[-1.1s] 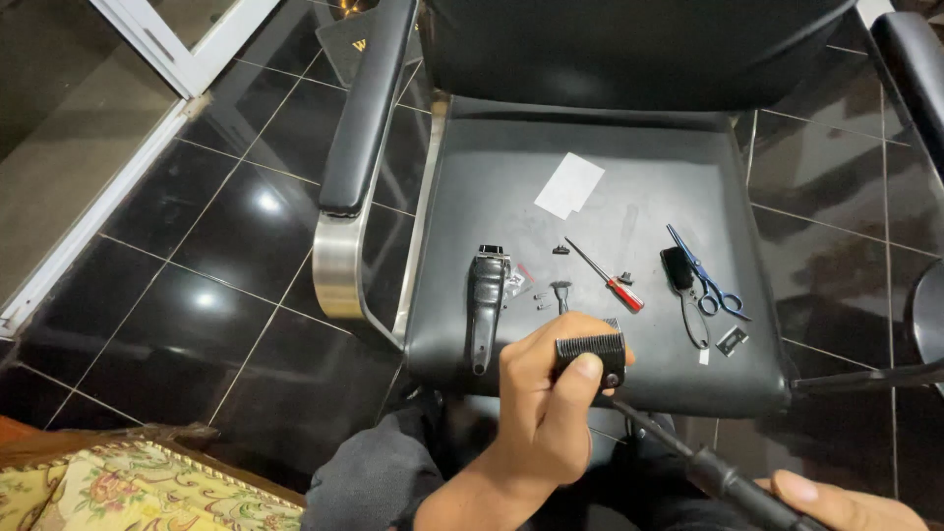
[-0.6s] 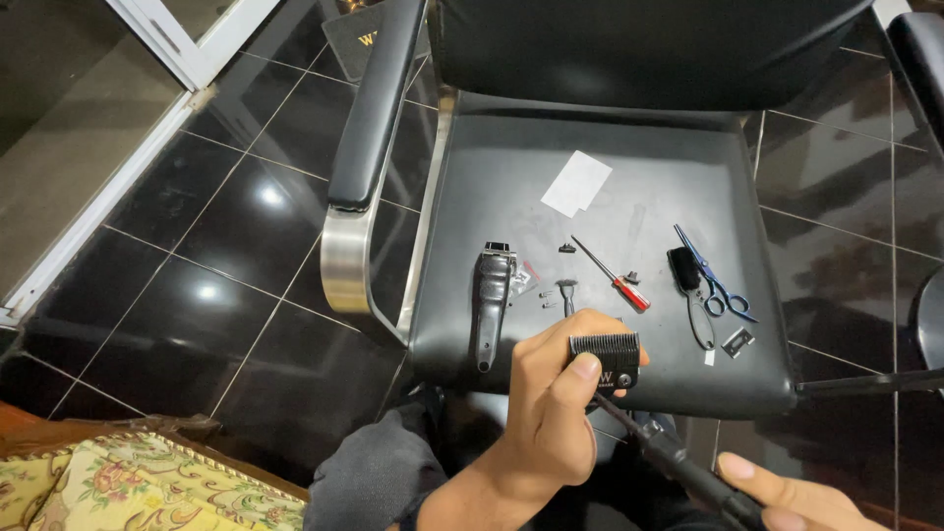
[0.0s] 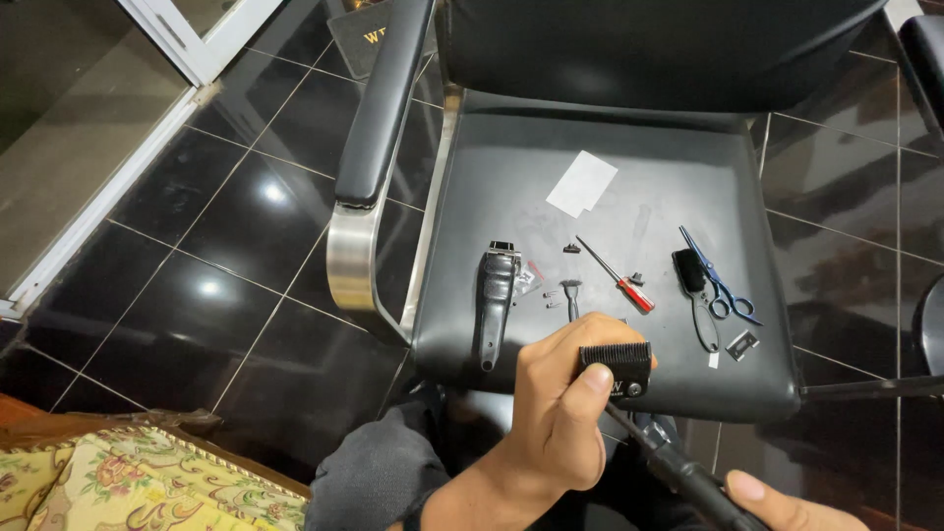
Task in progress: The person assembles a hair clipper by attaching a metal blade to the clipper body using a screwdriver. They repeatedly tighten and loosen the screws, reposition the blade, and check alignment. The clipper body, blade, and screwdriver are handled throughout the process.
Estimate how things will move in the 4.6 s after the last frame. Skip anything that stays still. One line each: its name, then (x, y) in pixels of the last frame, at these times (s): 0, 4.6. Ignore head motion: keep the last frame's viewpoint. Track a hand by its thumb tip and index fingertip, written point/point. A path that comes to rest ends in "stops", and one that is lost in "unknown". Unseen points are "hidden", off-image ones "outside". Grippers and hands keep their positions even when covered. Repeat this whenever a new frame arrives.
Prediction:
black hair clipper with toothed blade: (614, 375) (633, 396)
left hand: (601, 364)/(635, 363) (610, 394)/(649, 373)

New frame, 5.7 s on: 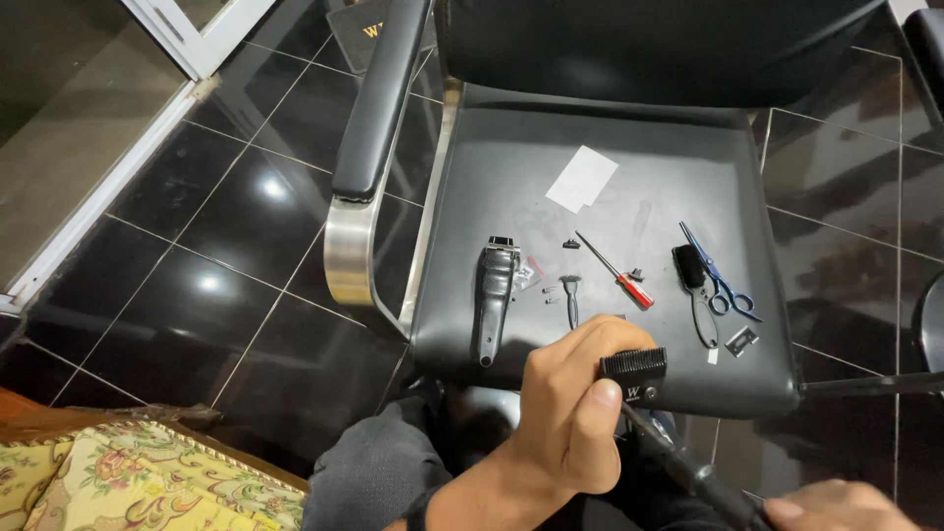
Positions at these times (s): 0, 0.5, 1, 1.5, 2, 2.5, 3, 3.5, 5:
black hair clipper with toothed blade: (631, 378) (631, 375) (627, 372) (625, 367) (634, 365) (610, 354) (578, 332) (615, 334) (633, 395)
black-handled screwdriver: (711, 487) (708, 485) (710, 474) (703, 472) (699, 476) (696, 460) (809, 403) hidden hidden
left hand: (613, 378)/(644, 361) (610, 371)/(643, 357) (606, 366)/(639, 357) (602, 362)/(634, 350) (617, 368)/(638, 348) (593, 350)/(616, 336) (556, 311)/(586, 254) (663, 354)/(596, 253) (586, 303)/(622, 283)
right hand: (787, 501)/(792, 507) (800, 518)/(792, 494) (784, 509)/(785, 485) (764, 510)/(768, 477) (735, 514)/(745, 483) (720, 493)/(743, 455) (826, 445)/(838, 431) (588, 423)/(595, 356) (669, 468)/(590, 385)

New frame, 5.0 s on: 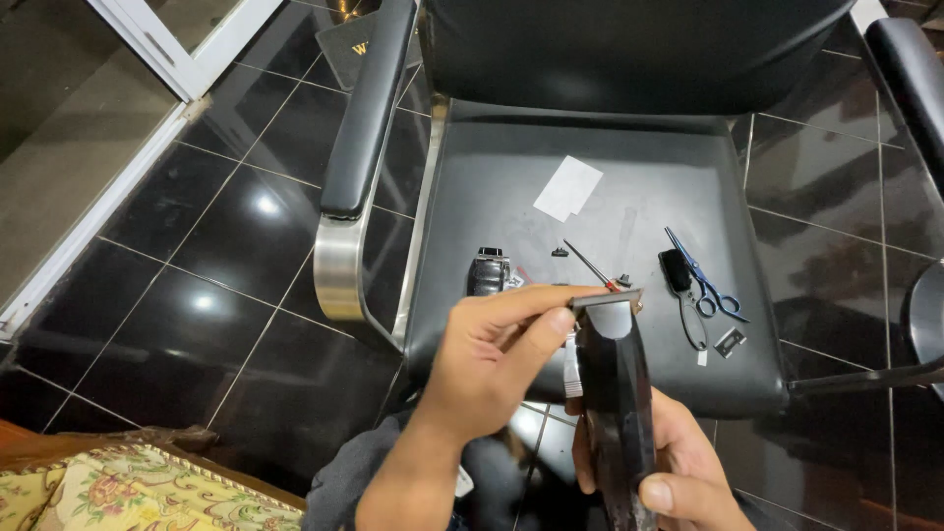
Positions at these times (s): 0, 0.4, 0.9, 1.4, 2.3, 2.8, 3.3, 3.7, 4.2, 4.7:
black hair clipper with toothed blade: (617, 406) (605, 407) (599, 408) (600, 405) (593, 406) (602, 407) (640, 422) (680, 433) (644, 413) (589, 348)
left hand: (566, 317)/(601, 295) (554, 321)/(573, 297) (550, 321)/(565, 299) (545, 315)/(566, 296) (547, 311)/(565, 294) (554, 310)/(572, 293) (581, 319)/(596, 300) (618, 339)/(634, 322) (589, 318)/(610, 302) (604, 348)/(593, 298)
right hand: (654, 478)/(578, 396) (644, 472)/(570, 403) (634, 475)/(558, 415) (635, 467)/(564, 407) (622, 470)/(552, 406) (641, 471)/(561, 408) unknown

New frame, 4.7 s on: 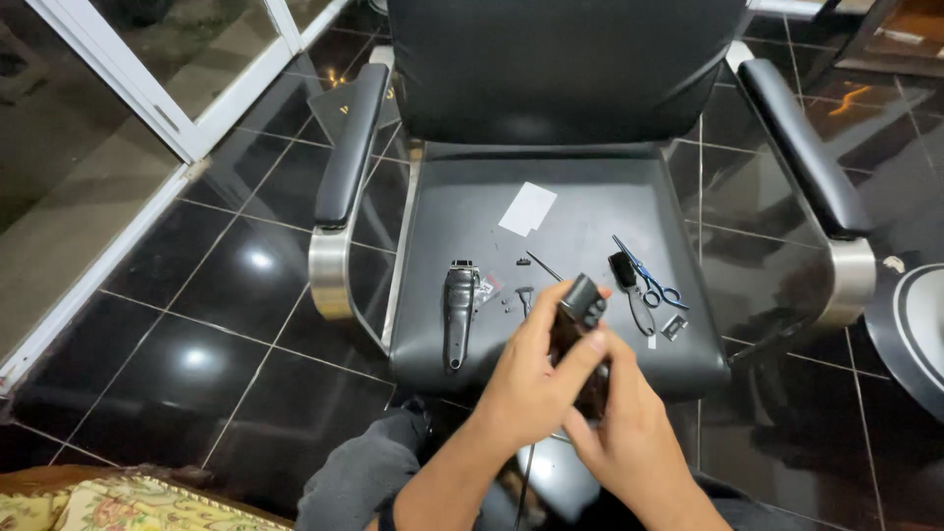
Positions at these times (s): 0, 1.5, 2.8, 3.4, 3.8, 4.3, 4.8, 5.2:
black hair clipper with toothed blade: (580, 336) (597, 341) (601, 358) (600, 356) (602, 355) (603, 355) (605, 352) (612, 343)
black-handled screwdriver: hidden (712, 404) (700, 405) (701, 404) (690, 412) (687, 412) (679, 408) (680, 392)
left hand: (595, 338)/(585, 285) (610, 339)/(622, 345) (587, 325)/(628, 351) (582, 324)/(628, 350) (590, 328)/(630, 353) (592, 330)/(632, 356) (583, 322)/(628, 351) (600, 325)/(627, 345)
right hand: (560, 400)/(598, 333) (709, 408)/(786, 379) (701, 414)/(781, 386) (705, 423)/(772, 396) (702, 427)/(782, 409) (693, 431)/(765, 408) (676, 431)/(746, 407) (686, 417)/(744, 383)

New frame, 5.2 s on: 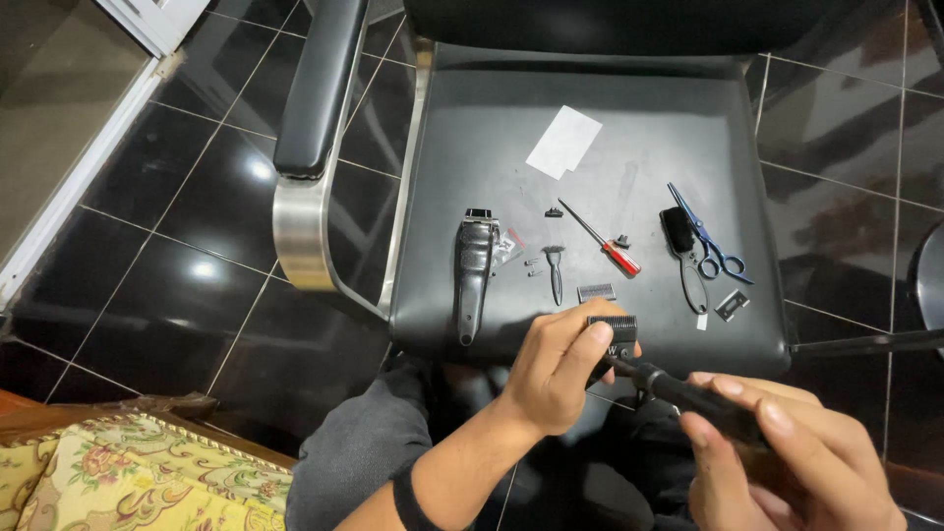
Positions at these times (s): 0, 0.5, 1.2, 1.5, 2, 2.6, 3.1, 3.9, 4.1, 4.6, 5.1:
black hair clipper with toothed blade: (614, 342) (616, 343) (611, 355) (620, 368) stops
black-handled screwdriver: (687, 397) (687, 400) (805, 456) (761, 359) (699, 388) (698, 401) (702, 401) (700, 402) (699, 398) (723, 385) (776, 447)
left hand: (601, 323)/(630, 343) (598, 319)/(629, 345) (608, 350)/(632, 361) (621, 371)/(646, 375) (615, 380)/(638, 381) (612, 378)/(636, 382) (611, 375)/(634, 381) (608, 372)/(634, 384) (608, 370)/(633, 385) (609, 366)/(636, 377) (613, 371)/(642, 392)
right hand: (693, 422)/(758, 389) (681, 418)/(751, 393) (861, 461)/(852, 429) (749, 363)/(758, 329) (656, 383)/(667, 352) (645, 387)/(661, 366) (644, 387)/(660, 366) (642, 385)/(657, 364) (640, 385)/(655, 365) (700, 392)/(688, 365) (843, 474)/(785, 415)

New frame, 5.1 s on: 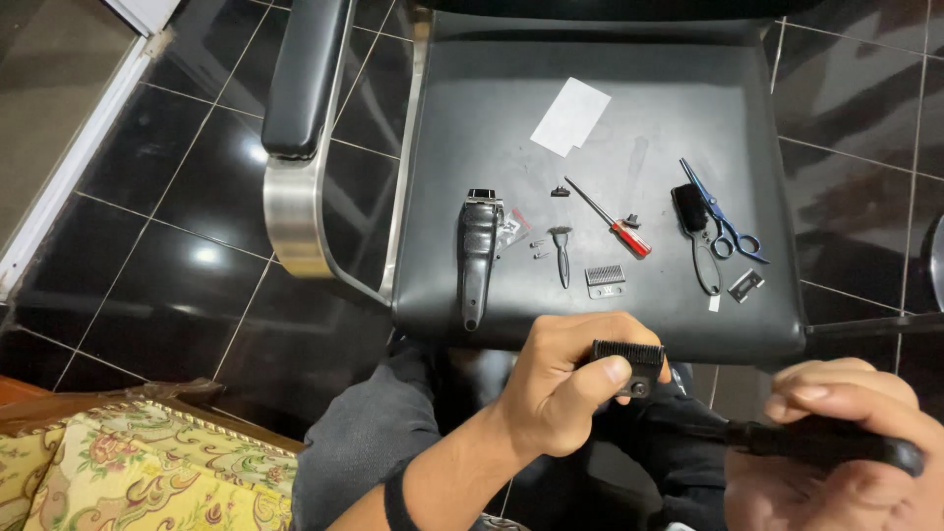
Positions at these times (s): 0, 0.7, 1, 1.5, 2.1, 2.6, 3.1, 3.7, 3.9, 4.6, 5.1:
black-handled screwdriver: (797, 440) (770, 427) (751, 403) (722, 411) (723, 412) (721, 406) stops
left hand: (624, 362)/(654, 383) (622, 362)/(657, 376) (622, 359)/(654, 369) (631, 380)/(649, 386) stops
right hand: (871, 470)/(805, 405) (825, 437)/(771, 405) (697, 375)/(705, 367) (655, 385)/(666, 378) stops

